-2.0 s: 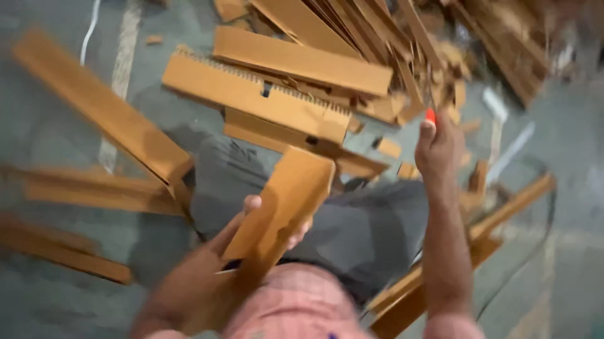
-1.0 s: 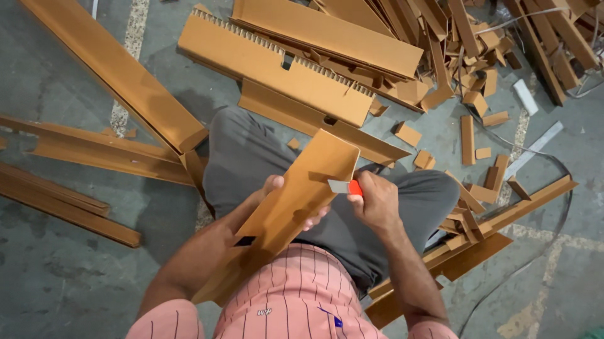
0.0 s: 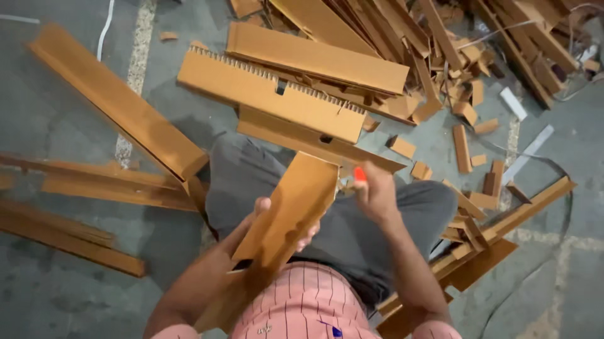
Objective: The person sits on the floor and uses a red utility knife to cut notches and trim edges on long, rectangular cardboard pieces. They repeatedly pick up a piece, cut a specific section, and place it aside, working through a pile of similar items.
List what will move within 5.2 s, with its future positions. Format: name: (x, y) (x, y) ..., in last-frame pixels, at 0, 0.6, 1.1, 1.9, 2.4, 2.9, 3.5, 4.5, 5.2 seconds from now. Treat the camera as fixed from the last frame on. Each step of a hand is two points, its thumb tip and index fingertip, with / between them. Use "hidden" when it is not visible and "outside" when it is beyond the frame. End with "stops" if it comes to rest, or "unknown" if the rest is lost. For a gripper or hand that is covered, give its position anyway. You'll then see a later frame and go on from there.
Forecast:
red utility knife: (360, 174) (342, 185) (341, 194) (423, 120) (370, 157) (358, 162) (399, 160) (396, 155) (401, 143)
notched cardboard angle strip: (274, 235) (281, 173) (303, 115) hidden hidden hidden hidden hidden hidden
notched cardboard angle strip: (316, 143) (316, 143) (316, 143) (316, 143) (316, 143) (316, 143) (342, 79) (327, 66) (328, 60)
left hand: (264, 197)/(308, 214) (290, 99)/(317, 119) (246, 47)/(270, 30) (267, 154)/(265, 142) (204, 146)/(193, 137) (190, 140)/(161, 134) (269, 56)/(261, 29) (295, 65)/(297, 51) (240, 76)/(244, 70)
right hand: (356, 180)/(357, 172) (330, 187)/(329, 185) (325, 196)/(321, 190) (419, 122)/(424, 116) (365, 157)/(367, 151) (355, 163)/(358, 154) (398, 150)/(400, 145) (392, 146)/(399, 145) (395, 136)/(399, 130)

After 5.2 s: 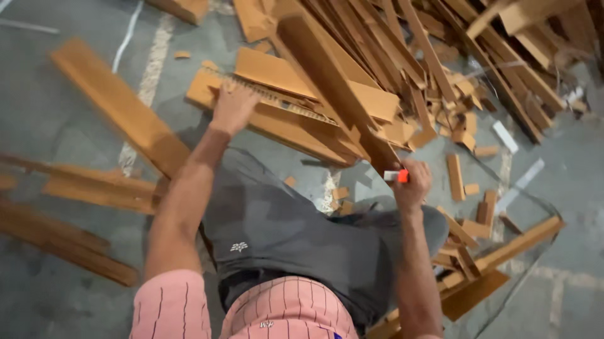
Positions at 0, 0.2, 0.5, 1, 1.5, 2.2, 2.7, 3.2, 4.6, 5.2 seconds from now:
red utility knife: (403, 176) (399, 184) (382, 171) (357, 145) (403, 163) (407, 162) (395, 166) (395, 161) (349, 159) (329, 154)
notched cardboard angle strip: (335, 94) (321, 137) (309, 132) (287, 131) (285, 130) (306, 140) (309, 141) (301, 139) (323, 136) (327, 139)
left hand: (252, 105)/(256, 100) (224, 105)/(229, 98) (222, 86)/(230, 93) (234, 102)/(228, 102) (231, 102)/(223, 98) (230, 109)/(223, 103) (233, 109)/(218, 102) (230, 103)/(221, 101) (314, 129)/(314, 127) (318, 130)/(317, 127)
right hand: (398, 169)/(401, 164) (395, 178)/(395, 172) (382, 171)/(378, 163) (361, 146)/(361, 141) (397, 151)/(406, 147) (407, 152)/(407, 145) (404, 154)/(400, 148) (406, 149)/(399, 145) (342, 167)/(353, 151) (324, 162)/(334, 154)

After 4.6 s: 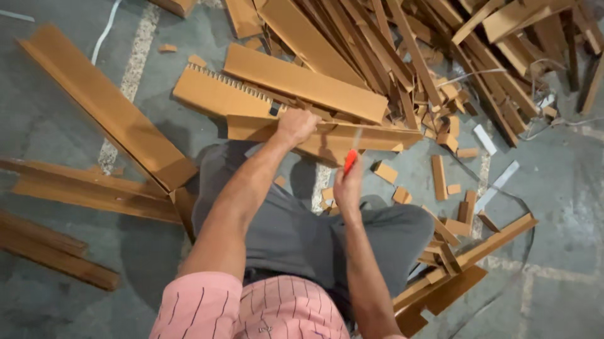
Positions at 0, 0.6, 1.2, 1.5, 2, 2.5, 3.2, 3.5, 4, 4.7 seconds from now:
red utility knife: (351, 159) (328, 151) (328, 131) (325, 129) (336, 147) (339, 145) (339, 141) (320, 192) (345, 228) (345, 228)
notched cardboard angle strip: (321, 135) (324, 136) (326, 130) (324, 132) (325, 129) (324, 130) (324, 130) (318, 135) (335, 149) (368, 92)
left hand: (315, 127)/(314, 125) (319, 129)/(317, 126) (319, 123)/(319, 124) (320, 122)/(319, 123) (312, 120)/(330, 113) (324, 121)/(325, 122) (323, 129)/(322, 125) (322, 127)/(321, 127) (313, 174)/(321, 154) (332, 171)/(332, 156)
right hand: (343, 167)/(354, 151) (324, 161)/(335, 154) (327, 145)/(334, 145) (327, 138)/(334, 137) (333, 159)/(343, 153) (335, 156)/(344, 156) (336, 151)/(343, 151) (327, 198)/(328, 192) (341, 155)/(343, 140) (365, 169)/(366, 163)

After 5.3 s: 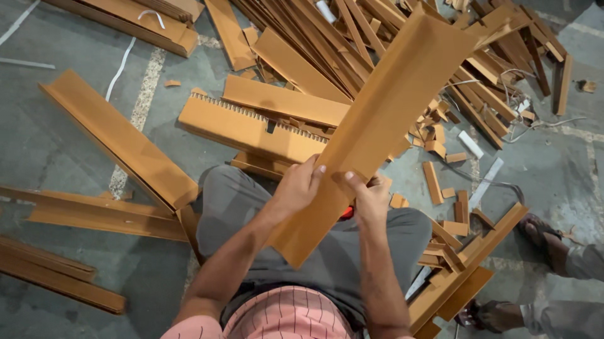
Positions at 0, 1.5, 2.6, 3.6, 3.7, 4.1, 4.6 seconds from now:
red utility knife: (346, 213) (346, 213) (370, 182) (346, 212) stops
notched cardboard angle strip: (373, 137) (273, 125) (259, 201) (287, 258) stops
left hand: (323, 165)/(325, 157) (256, 154)/(253, 139) (244, 205)/(241, 212) (333, 220)/(328, 212) (331, 218)/(326, 212) (329, 221)/(327, 216) (329, 219)/(323, 212)
right hand: (349, 174)/(350, 167) (342, 184)/(346, 174) (351, 187)/(349, 184) (344, 225)/(348, 210) (343, 221)/(347, 209) (337, 222)/(343, 216) (333, 220)/(344, 212)

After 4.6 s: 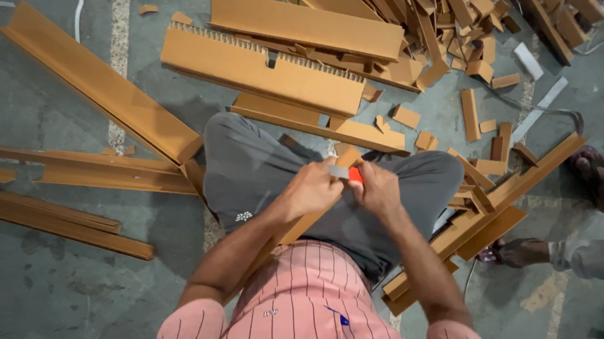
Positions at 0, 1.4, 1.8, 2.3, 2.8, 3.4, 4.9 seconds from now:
red utility knife: (354, 174) (371, 166) (371, 164) (368, 163) (368, 162) (395, 143) (354, 180)
right hand: (345, 180)/(358, 169) (353, 166)/(358, 170) (353, 165)/(357, 168) (352, 164)/(354, 167) (352, 163)/(355, 167) (384, 143)/(387, 135) (352, 184)/(354, 169)

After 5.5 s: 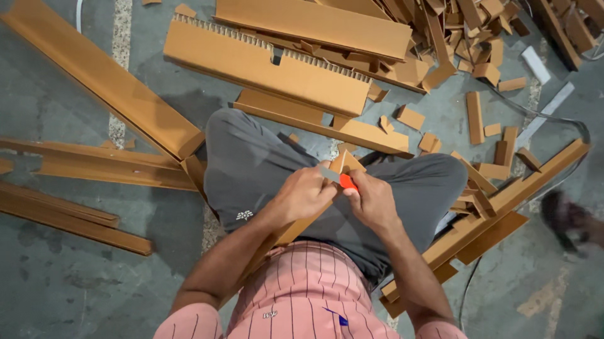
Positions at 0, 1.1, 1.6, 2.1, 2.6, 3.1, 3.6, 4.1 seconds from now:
red utility knife: (346, 182) (357, 164) (398, 126) (373, 173) (457, 121) (381, 173) (407, 168) (395, 194)
notched cardboard angle strip: (291, 228) (294, 226) (305, 219) (311, 229) (310, 231) (316, 232) (312, 228) (261, 161)
left hand: (334, 185)/(329, 172) (331, 185)/(329, 169) (334, 193)/(331, 176) (334, 198)/(334, 174) (332, 209)/(335, 186) (349, 211)/(342, 199) (326, 204)/(333, 198) (324, 174)/(328, 152)
right hand: (343, 187)/(349, 178) (355, 169)/(367, 158) (405, 140)/(408, 129) (370, 181)/(375, 163) (451, 132)/(455, 127) (363, 176)/(363, 179) (389, 171)/(386, 178) (372, 191)/(372, 189)

